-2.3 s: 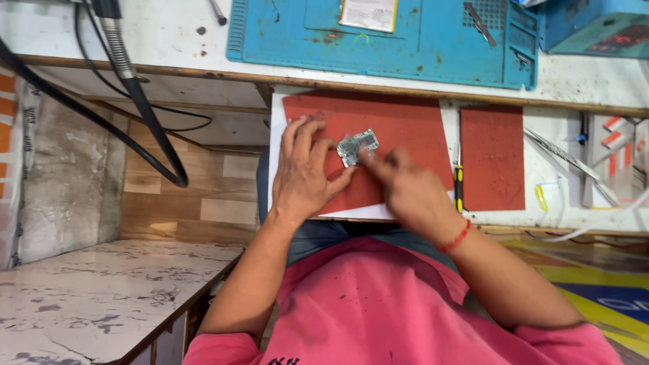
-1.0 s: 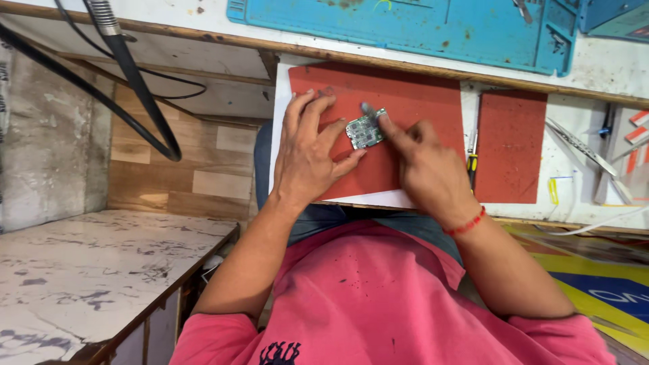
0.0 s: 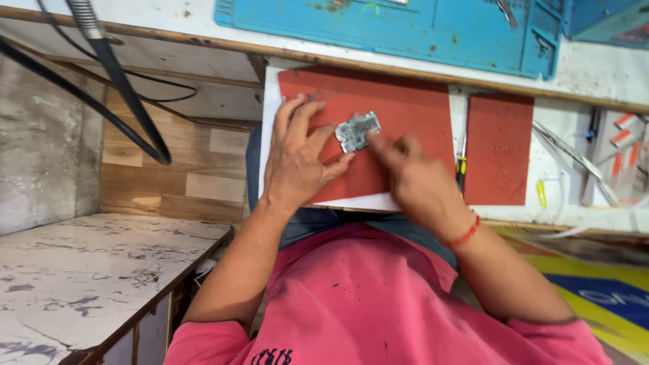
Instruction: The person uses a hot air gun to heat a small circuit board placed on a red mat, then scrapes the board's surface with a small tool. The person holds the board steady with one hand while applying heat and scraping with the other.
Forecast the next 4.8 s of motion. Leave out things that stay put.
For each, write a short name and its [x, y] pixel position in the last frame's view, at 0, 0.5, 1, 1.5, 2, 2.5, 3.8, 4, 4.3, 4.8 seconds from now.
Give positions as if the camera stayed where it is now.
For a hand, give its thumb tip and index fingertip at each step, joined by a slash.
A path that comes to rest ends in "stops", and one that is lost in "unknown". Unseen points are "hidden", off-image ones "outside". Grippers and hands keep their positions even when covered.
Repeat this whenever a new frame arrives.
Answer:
small cleaning toothbrush: [371, 138] [362, 149] [367, 154] [373, 152] [359, 153] [358, 146] [379, 126] [372, 131] [382, 121] [376, 131]
right hand: [399, 167]/[373, 130] [404, 172]/[376, 138] [403, 180]/[373, 141] [399, 173]/[374, 131] [400, 175]/[373, 142] [395, 173]/[368, 138] [400, 169]/[377, 134] [394, 170]/[370, 136] [401, 164]/[378, 132] [404, 165]/[380, 130]

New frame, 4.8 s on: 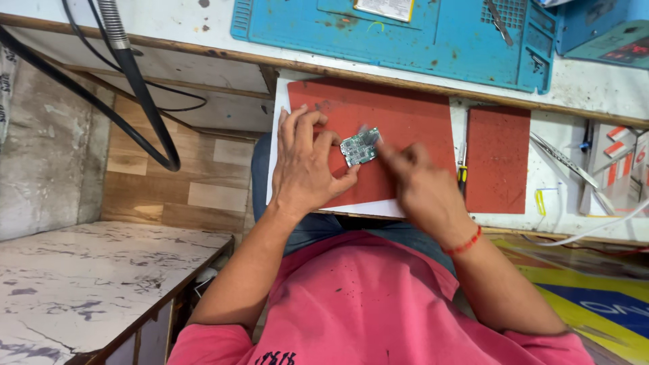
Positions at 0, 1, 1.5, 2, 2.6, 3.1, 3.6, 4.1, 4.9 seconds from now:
small cleaning toothbrush: [377, 143] [362, 162] [365, 161] [360, 158] [383, 136] [376, 143] [356, 162] [377, 146] [381, 143]
left hand: [357, 170]/[338, 146] [354, 169]/[337, 146] [355, 168]/[336, 144] [353, 171]/[335, 145] [355, 172]/[337, 147] [355, 171]/[339, 140] [354, 168]/[337, 131] [354, 168]/[339, 145] [360, 167]/[340, 141]
right hand: [404, 177]/[381, 143] [399, 185]/[375, 152] [399, 180]/[374, 148] [389, 184]/[367, 152] [403, 173]/[380, 141] [402, 177]/[377, 141] [393, 183]/[364, 151] [396, 181]/[372, 145] [398, 173]/[380, 140]

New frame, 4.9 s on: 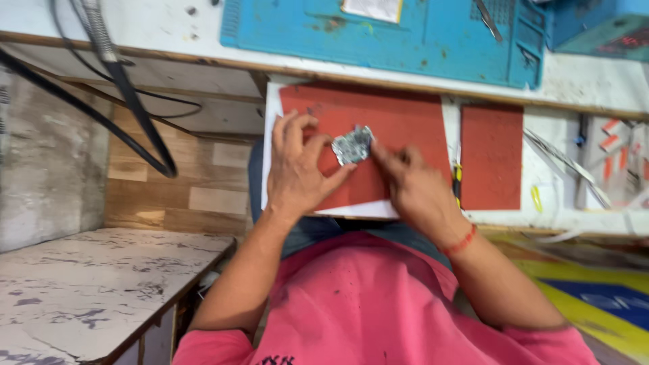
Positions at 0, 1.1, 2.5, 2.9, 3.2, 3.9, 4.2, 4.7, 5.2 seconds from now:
small cleaning toothbrush: [372, 145] [366, 155] [356, 162] [365, 148] [357, 164] [356, 163] [357, 164] [363, 159] [365, 156]
right hand: [390, 174]/[371, 142] [389, 177]/[364, 149] [387, 178]/[361, 151] [392, 174]/[367, 142] [395, 184]/[366, 151] [393, 178]/[365, 148] [390, 184]/[361, 151] [396, 178]/[368, 146] [396, 179]/[368, 147]

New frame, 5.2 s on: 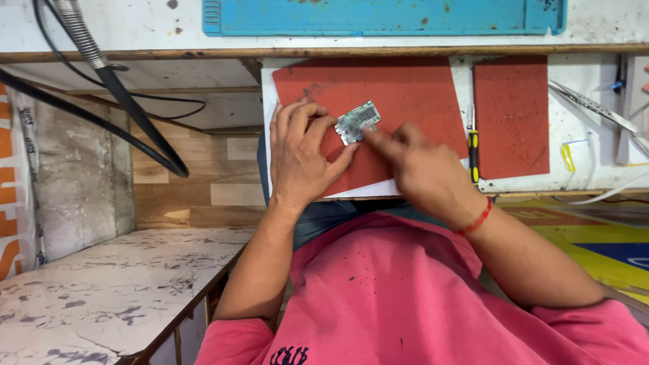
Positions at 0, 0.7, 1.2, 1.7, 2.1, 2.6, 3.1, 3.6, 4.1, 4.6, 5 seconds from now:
small cleaning toothbrush: [365, 134] [364, 131] [370, 106] [369, 103] [365, 121] [376, 109] [381, 109] [372, 113] [369, 107] [356, 128] [370, 130]
right hand: [400, 155]/[367, 123] [396, 154]/[363, 120] [403, 152]/[370, 120] [400, 146]/[368, 114] [397, 149]/[365, 119] [404, 152]/[376, 119] [403, 153]/[378, 120] [400, 150]/[373, 116] [402, 142]/[370, 109] [390, 148]/[359, 116] [401, 165]/[371, 132]

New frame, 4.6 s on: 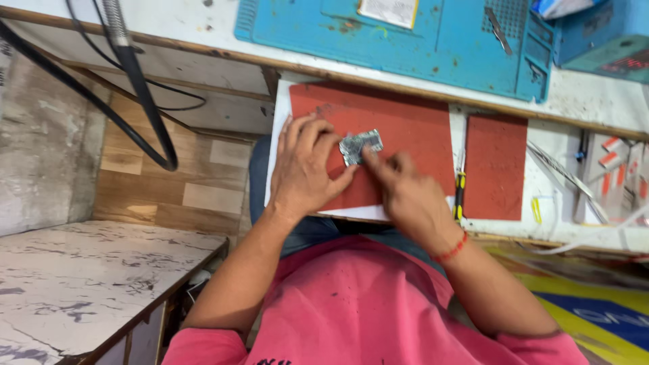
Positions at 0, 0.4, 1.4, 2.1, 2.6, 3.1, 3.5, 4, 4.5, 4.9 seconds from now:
small cleaning toothbrush: [366, 153] [379, 157] [380, 144] [374, 147] [372, 159] [367, 167] [383, 148] [377, 139] stops
left hand: [354, 169]/[340, 138] [355, 172]/[342, 144] [354, 169]/[339, 145] [350, 168]/[337, 146] [354, 178]/[333, 148] [355, 176]/[335, 149] [356, 177]/[337, 152] [355, 175]/[336, 151] [356, 172]/[339, 147] [356, 171]/[340, 142]
right hand: [395, 177]/[372, 143] [402, 195]/[379, 160] [400, 182]/[378, 151] [399, 174]/[378, 147] [394, 186]/[375, 153] [399, 190]/[378, 157] [398, 187]/[380, 157] [395, 179]/[377, 148] [397, 178]/[381, 148] [399, 185]/[379, 152]

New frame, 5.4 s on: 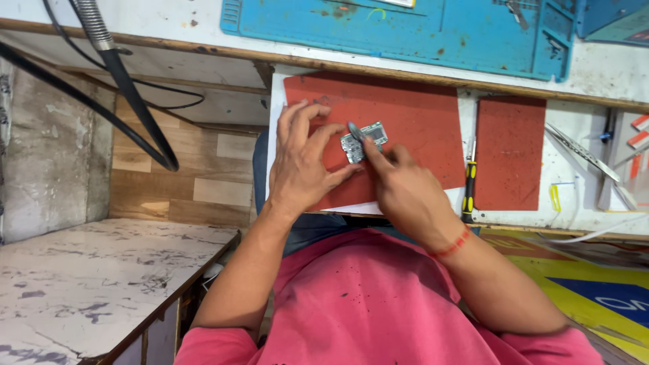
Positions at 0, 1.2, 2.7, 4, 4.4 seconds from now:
small cleaning toothbrush: [363, 141] [376, 141] [375, 135] [363, 159] [391, 129]
right hand: [387, 185]/[370, 146] [405, 176]/[376, 141] [396, 175]/[375, 141] [398, 178]/[373, 146] [407, 168]/[389, 134]

